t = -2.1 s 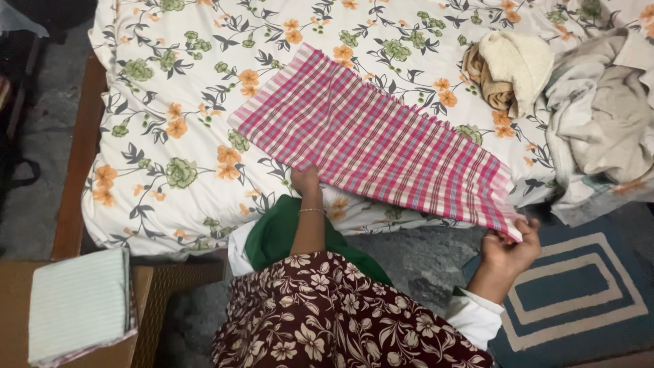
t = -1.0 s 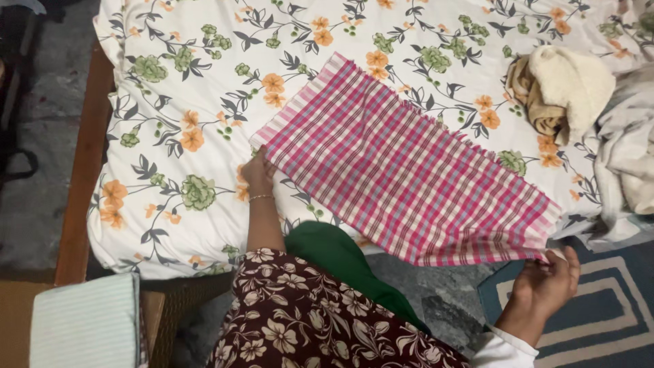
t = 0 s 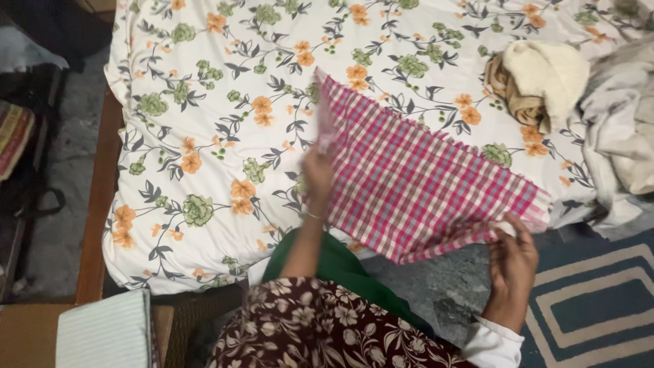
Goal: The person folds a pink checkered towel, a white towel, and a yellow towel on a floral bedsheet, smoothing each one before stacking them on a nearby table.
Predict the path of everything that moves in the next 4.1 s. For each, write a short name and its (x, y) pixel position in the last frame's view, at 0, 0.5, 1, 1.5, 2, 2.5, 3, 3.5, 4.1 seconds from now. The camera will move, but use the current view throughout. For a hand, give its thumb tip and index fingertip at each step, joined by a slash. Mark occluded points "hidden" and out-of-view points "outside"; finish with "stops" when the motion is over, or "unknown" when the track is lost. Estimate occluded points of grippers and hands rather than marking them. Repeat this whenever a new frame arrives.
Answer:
pink checkered towel: (414, 179) (435, 175) (433, 176) (437, 176) (439, 176) (479, 200) (590, 327) (578, 179) (327, 136)
left hand: (331, 147)/(328, 145) (436, 235)/(444, 222) (430, 241)/(440, 220) (432, 245)/(445, 230) (418, 231)/(426, 211) (382, 226)/(384, 209) (441, 276)/(467, 266) (370, 90)/(369, 100) (259, 194)/(263, 186)
right hand: (501, 229)/(508, 214) (447, 237)/(453, 212) (433, 239)/(432, 221) (442, 239)/(440, 220) (456, 234)/(448, 229) (594, 264)/(595, 264) outside outside (397, 176)/(390, 172)

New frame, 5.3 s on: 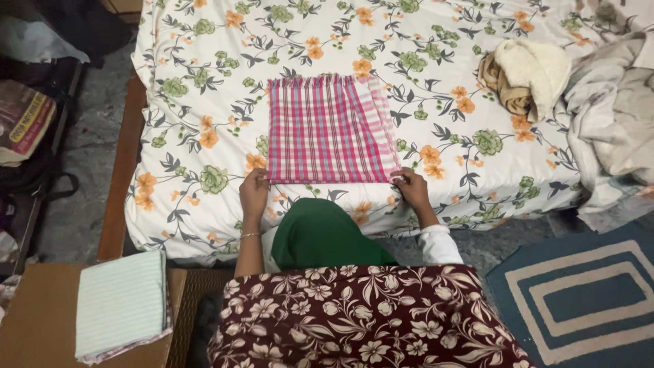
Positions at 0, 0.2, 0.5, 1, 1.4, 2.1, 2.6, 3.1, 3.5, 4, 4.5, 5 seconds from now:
pink checkered towel: (329, 131) (330, 134) (328, 139) (326, 136) (326, 133) (323, 137) (324, 142) (326, 148) (331, 143) (332, 143) (336, 150) (337, 147)
left hand: (266, 182)/(266, 174) (265, 190)/(268, 187) (261, 199)/(267, 200) (287, 168)/(279, 155) (293, 169)/(283, 153) (291, 171)/(283, 154) (292, 173)/(282, 156) (296, 179)/(283, 159) (291, 187)/(276, 167) (275, 195)/(254, 177) (269, 186)/(271, 177) (268, 191)/(272, 178)
right hand: (395, 180)/(394, 174) (396, 186)/(394, 179) (395, 195)/(393, 190) (375, 186)/(373, 170) (344, 152)/(347, 136) (367, 119)/(372, 121) (368, 123)/(375, 129) (375, 168)/(388, 164) (381, 182)/(400, 165) (385, 188)/(408, 183) (408, 174)/(410, 163) (427, 183)/(421, 173)

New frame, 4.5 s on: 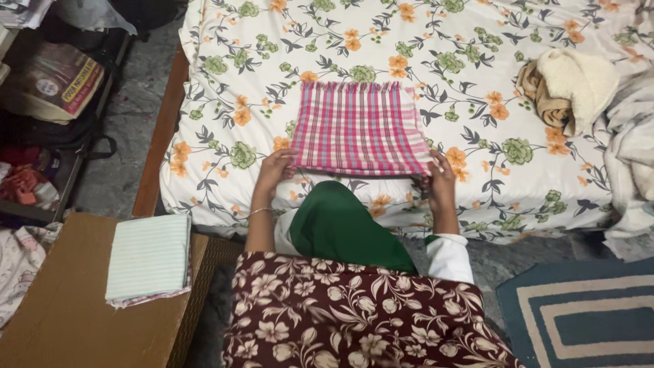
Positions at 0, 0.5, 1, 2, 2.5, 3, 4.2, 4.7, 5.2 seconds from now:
pink checkered towel: (360, 131) (361, 126) (350, 115) (349, 122) stops
left hand: (290, 161)/(294, 153) (290, 164)/(295, 152) (282, 106)/(284, 104) (286, 130)/(277, 134) (288, 160)/(279, 158) (281, 179)/(277, 174) (332, 142)/(321, 126) (330, 143)/(321, 127) (290, 175)/(274, 158)
right hand: (429, 163)/(433, 152) (447, 173)/(442, 163) (416, 115)/(416, 114) (412, 116)/(413, 123) (420, 156)/(427, 153) (405, 182)/(414, 179) (380, 143)/(398, 131) (411, 147)/(426, 136) (407, 162)/(429, 146)

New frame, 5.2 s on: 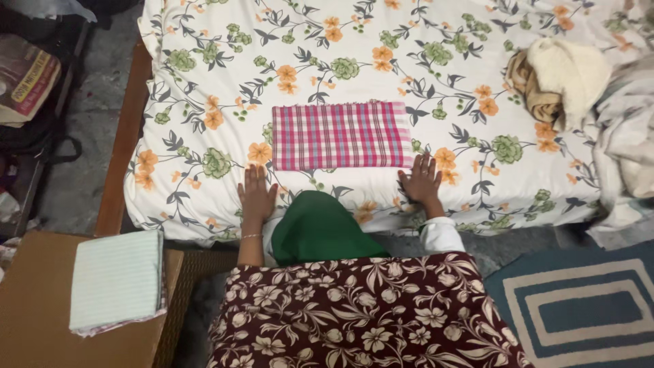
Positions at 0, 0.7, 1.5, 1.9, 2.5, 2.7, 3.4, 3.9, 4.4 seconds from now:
pink checkered towel: (340, 136) (340, 136) (346, 134) (351, 137) (348, 141) (352, 139) (305, 138) stops
left hand: (276, 185)/(259, 167) (331, 173)/(325, 151) (299, 161)/(300, 140) (336, 155)/(326, 135) (349, 132)/(342, 113) (350, 132)/(343, 114) (273, 120)/(289, 125) (267, 143)/(264, 133) (313, 144)/(315, 132)
right hand: (398, 170)/(420, 153) (394, 162)/(388, 166) (379, 152)/(380, 148) (375, 172)/(373, 162) (381, 166)/(382, 164) (382, 171)/(380, 167) (299, 172)/(294, 138) (297, 177)/(293, 141) (298, 178)/(301, 143)

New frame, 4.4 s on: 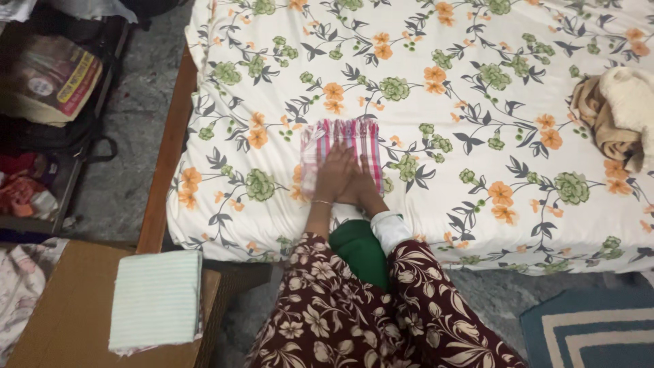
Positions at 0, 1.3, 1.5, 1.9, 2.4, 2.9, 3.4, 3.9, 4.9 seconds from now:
pink checkered towel: (341, 156) (349, 159) (335, 158) (256, 243) (138, 292) (149, 297) (153, 307) stops
left hand: (349, 163)/(351, 149) (314, 145)/(293, 132) (292, 168)/(286, 160) (224, 271)/(224, 259) (154, 317)/(138, 313) (160, 315)/(129, 345) (80, 329)/outside (420, 192)/(417, 177) (462, 202)/(458, 176)
right hand: (330, 195)/(334, 159) (368, 167)/(367, 158) (357, 174)/(355, 154) (288, 237)/(281, 229) (247, 239)/(239, 229) (321, 228)/(309, 216) (558, 245)/(564, 213) (558, 249)/(558, 235) (567, 182)/(609, 185)

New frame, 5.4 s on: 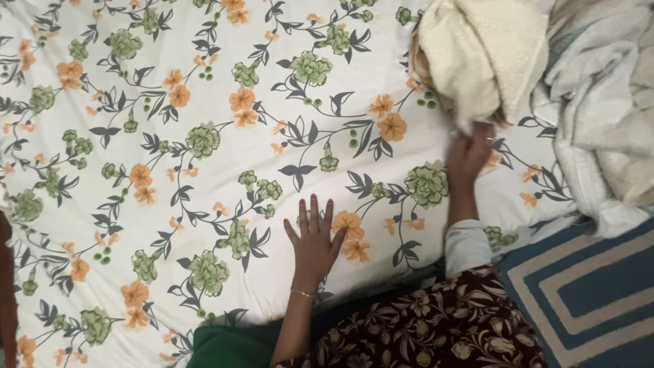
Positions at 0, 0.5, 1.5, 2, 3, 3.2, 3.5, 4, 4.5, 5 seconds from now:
cream white towel: (482, 56) (407, 122) (314, 251) (286, 245) (301, 265) (306, 288) (303, 282) (322, 264) (315, 273) (284, 269)
left hand: (344, 231)/(328, 202) (346, 241)/(330, 210) (281, 261)/(253, 230) (256, 248)/(245, 221) (239, 248)/(239, 238) (243, 255)/(244, 242) (266, 246)/(262, 233) (283, 243)/(278, 231) (304, 255)/(296, 238) (316, 263)/(314, 241)
right hand: (466, 135)/(468, 119) (378, 195)/(376, 182) (327, 263)/(325, 232) (345, 250)/(358, 223) (436, 246)/(425, 238) (443, 265)/(431, 251) (423, 269)/(426, 254) (397, 266)/(412, 252) (402, 263)/(410, 246) (318, 270)/(311, 259)

